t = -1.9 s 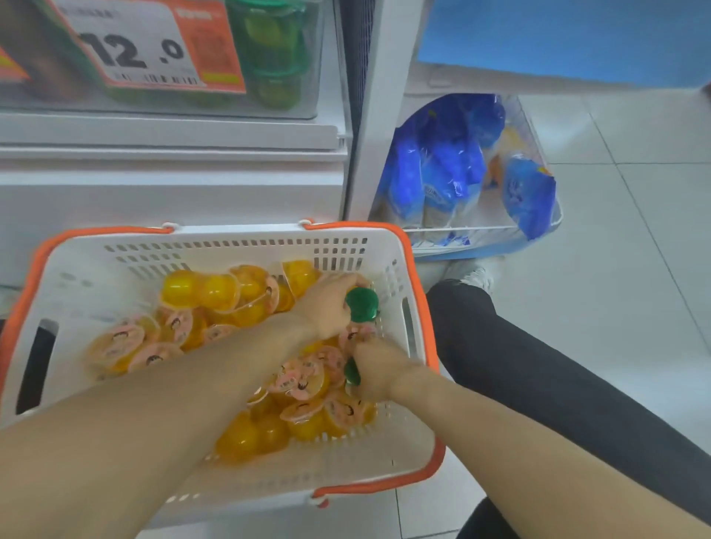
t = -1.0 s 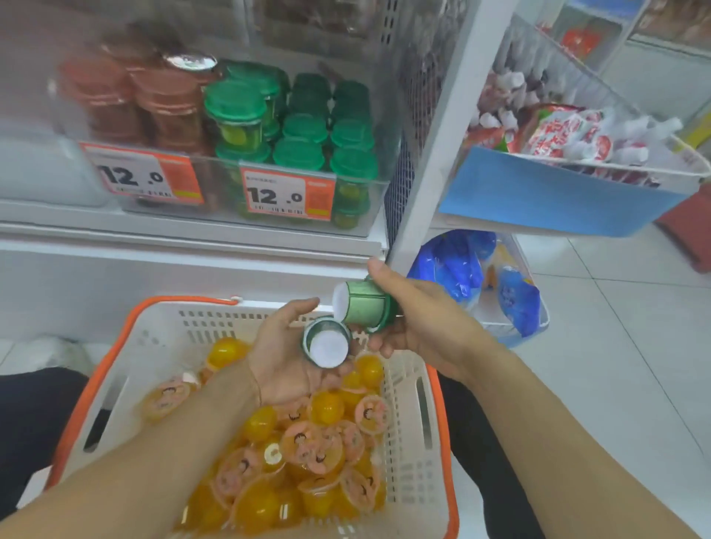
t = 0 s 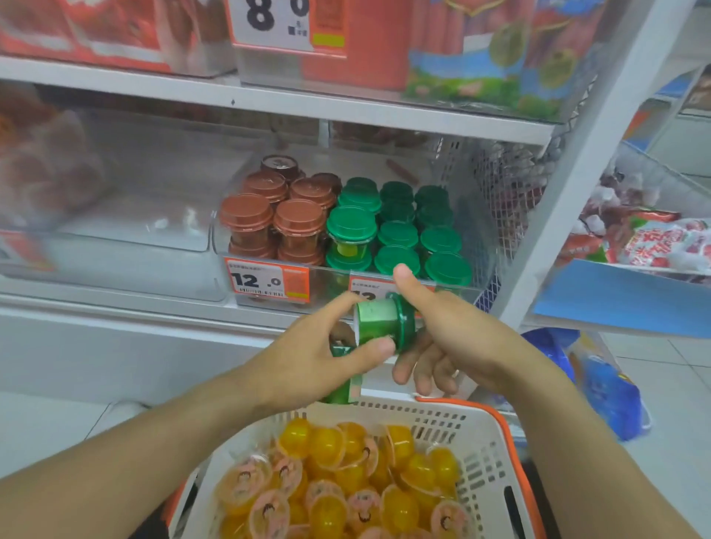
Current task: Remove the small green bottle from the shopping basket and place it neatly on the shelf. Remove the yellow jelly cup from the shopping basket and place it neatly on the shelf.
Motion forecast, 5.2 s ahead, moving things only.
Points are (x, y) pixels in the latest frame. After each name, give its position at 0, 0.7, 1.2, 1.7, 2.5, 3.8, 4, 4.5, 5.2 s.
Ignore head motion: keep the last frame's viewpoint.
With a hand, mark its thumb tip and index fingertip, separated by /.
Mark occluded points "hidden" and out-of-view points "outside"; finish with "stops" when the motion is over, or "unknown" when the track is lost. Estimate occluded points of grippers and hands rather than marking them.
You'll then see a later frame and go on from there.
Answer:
small green bottle: (384, 323) (425, 241) (397, 235) (402, 239) stops
small green bottle: (344, 381) (355, 351) (356, 342) (377, 324) (468, 241) (453, 242) stops
white shopping basket with orange handles: (355, 495) (355, 495) (355, 495) (355, 495) (355, 495) (355, 495) (355, 495) outside (317, 537)
left hand: (396, 338)/(389, 313) (362, 273)/(398, 311) (358, 285)/(388, 313) (388, 298)/(400, 315) (391, 320)/(380, 287) (403, 342)/(394, 313) (416, 359)/(406, 330) (263, 452)/(246, 436) (151, 489)/(137, 497)
right hand: (394, 263)/(374, 333) (435, 232)/(444, 219) (401, 234)/(398, 223) (426, 246)/(417, 253) (492, 227)/(499, 229) (465, 246)/(470, 236) (473, 251)/(483, 239) (483, 455)/(478, 435) (484, 460)/(479, 434)

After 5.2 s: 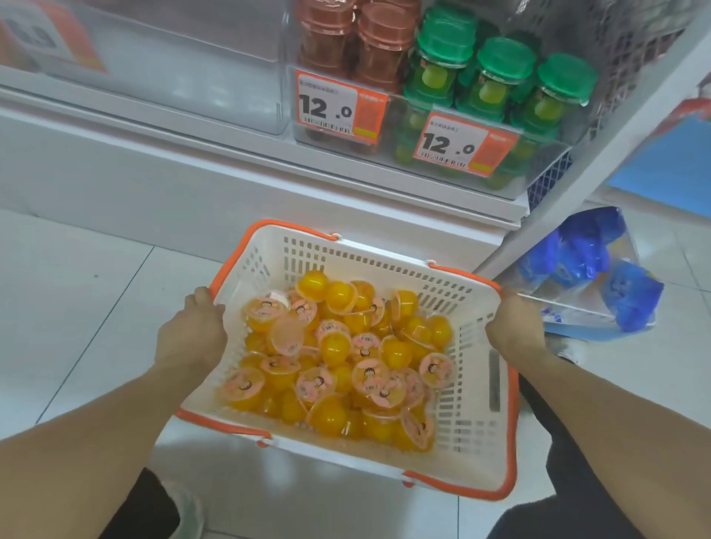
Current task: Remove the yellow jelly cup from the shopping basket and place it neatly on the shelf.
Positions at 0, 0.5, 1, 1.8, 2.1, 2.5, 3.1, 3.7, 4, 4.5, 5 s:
white shopping basket with orange handles: (353, 358) (276, 342) (200, 313) (164, 294) stops
yellow jelly cup: hidden hidden hidden hidden hidden hidden (223, 253) (176, 193) (177, 155) outside (164, 7)
yellow jelly cup: hidden hidden hidden hidden hidden hidden (153, 234) (123, 214) (116, 176) (28, 19) (23, 19)
left hand: (214, 304)/(202, 309) (105, 293)/(99, 281) (15, 270)/(9, 252) (63, 284)/(59, 290) (159, 296)/(150, 282) (174, 243)/(166, 229) (157, 228)/(165, 214) (144, 161)/(162, 221) (156, 142)/(176, 169) outside/(86, 10) outside
right hand: (505, 323)/(503, 305) (415, 284)/(405, 268) (328, 263)/(323, 248) (263, 297)/(263, 269) (234, 307)/(236, 292) (200, 261)/(228, 244) (196, 241)/(231, 243) (178, 176)/(159, 185) (152, 117)/(172, 146) outside (157, 2)/outside

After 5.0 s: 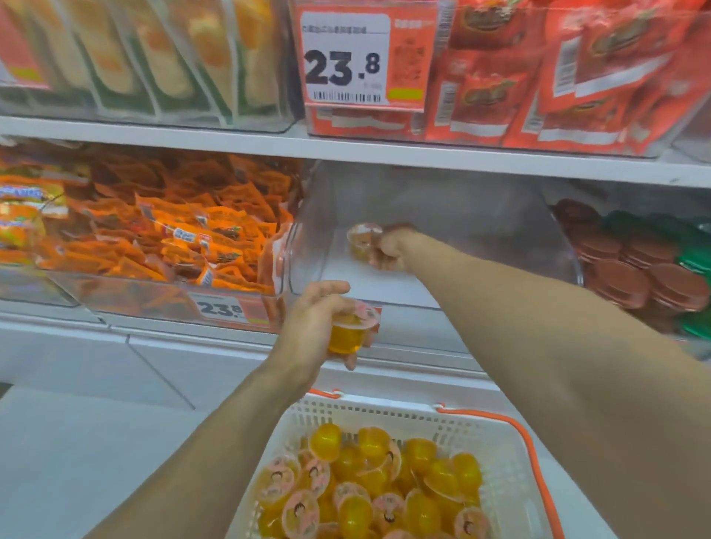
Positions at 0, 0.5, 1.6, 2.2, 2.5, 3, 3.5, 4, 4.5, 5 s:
yellow jelly cup: (363, 241) (348, 224) hidden (348, 220) stops
yellow jelly cup: (351, 328) (353, 327) (363, 224) (345, 249) stops
yellow jelly cup: hidden hidden hidden hidden hidden hidden hidden hidden outside (419, 524)
left hand: (355, 309)/(352, 289) (348, 310)/(353, 298) (345, 302)/(333, 283) (338, 315)/(338, 286) (341, 314)/(339, 287) (356, 359)/(361, 355) outside outside outside/(335, 534) outside
right hand: (367, 244)/(358, 242) (353, 209)/(363, 238) (384, 236)/(388, 231) (355, 263)/(350, 260) (356, 259)/(354, 262) (395, 323)/(393, 328) outside outside (412, 530)/(415, 527) (413, 504)/(415, 506)

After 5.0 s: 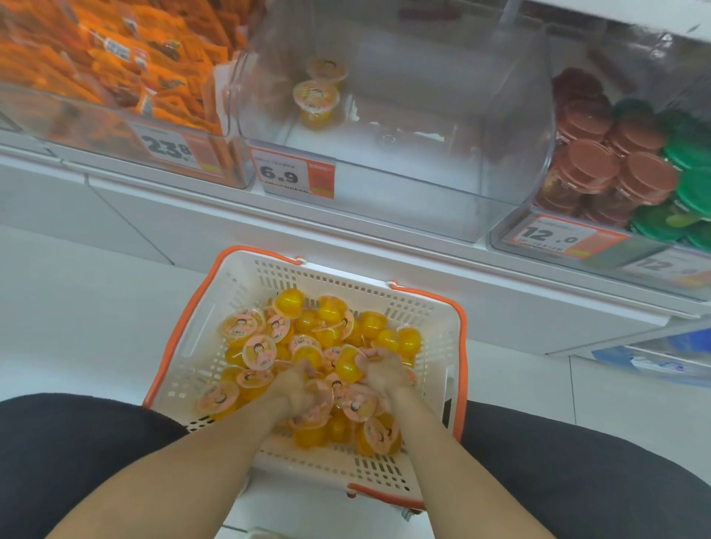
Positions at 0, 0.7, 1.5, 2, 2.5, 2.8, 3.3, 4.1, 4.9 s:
yellow jelly cup: (351, 365) (344, 265) (331, 217) (324, 137) (300, 132) stops
yellow jelly cup: (312, 403) (290, 288) (278, 276) (282, 200) (277, 185) (272, 181) (283, 157) (361, 92) (366, 86)
left hand: (328, 391)/(315, 378) (349, 254)/(334, 303) (313, 213)/(327, 242) (281, 167)/(304, 180) (278, 155)/(304, 166) (266, 154)/(286, 157) (263, 106)/(289, 124) (292, 168)/(287, 154) (322, 288)/(314, 279)
right hand: (354, 355)/(356, 356) (358, 266)/(360, 252) (346, 199)/(350, 197) (341, 132)/(335, 135) (316, 131)/(314, 140) (330, 97)/(337, 118) (284, 158)/(288, 153) (371, 90)/(374, 105) (349, 210)/(341, 213)

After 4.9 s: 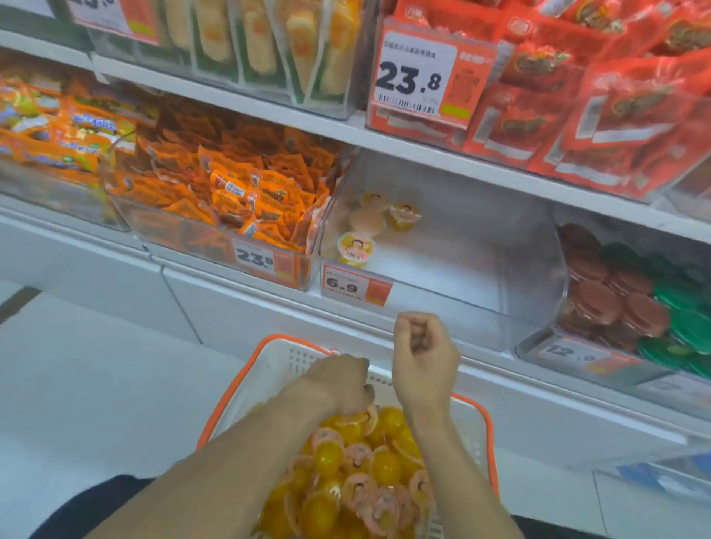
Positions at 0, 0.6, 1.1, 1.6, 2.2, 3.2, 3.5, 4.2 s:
yellow jelly cup: hidden hidden (391, 500) (363, 446) (418, 298) (399, 236) stops
yellow jelly cup: hidden hidden hidden (276, 464) (367, 343) (401, 328) (398, 328) (393, 327)
left hand: (368, 383)/(357, 373) (293, 455)/(271, 430) (278, 460)/(265, 450) (306, 452)/(311, 442) (423, 291)/(398, 338) (407, 263)/(403, 304) (399, 265)/(407, 302) (410, 273)/(398, 309)
right hand: (404, 319)/(399, 322) (356, 520)/(369, 481) (358, 499)/(367, 500) (375, 446)/(378, 433) (434, 301)/(434, 298) (416, 241)/(414, 243) (413, 243)/(412, 245) (396, 268)/(399, 275)

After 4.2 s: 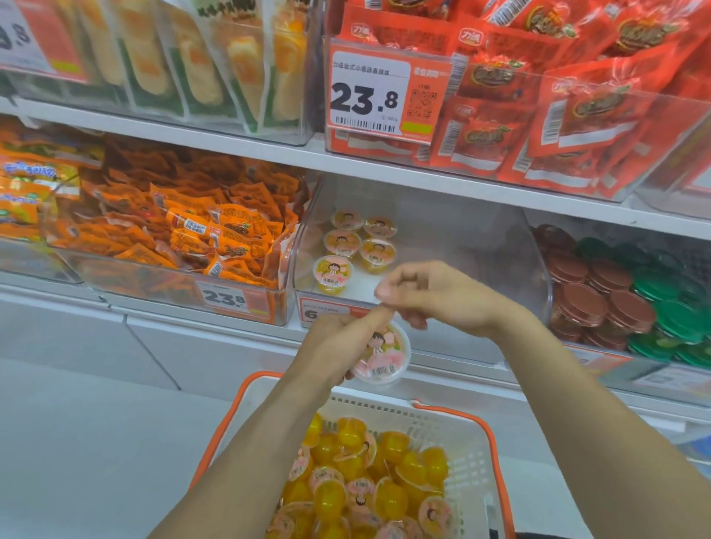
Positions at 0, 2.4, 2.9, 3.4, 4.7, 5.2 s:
yellow jelly cup: (381, 351) (373, 280) stops
yellow jelly cup: hidden hidden hidden (385, 493) (370, 438) (381, 381)
yellow jelly cup: hidden (263, 459) (269, 449) (270, 449) (314, 471) (344, 428)
left hand: (391, 300)/(383, 339) (315, 467)/(298, 434) (273, 478)/(268, 450) (301, 461)/(276, 472) (375, 423)/(371, 429) (378, 380)/(378, 383)
right hand: (376, 296)/(380, 302) (372, 508)/(369, 475) (365, 512)/(366, 496) (382, 520)/(368, 510) (394, 436)/(382, 425) (397, 410)/(387, 364)

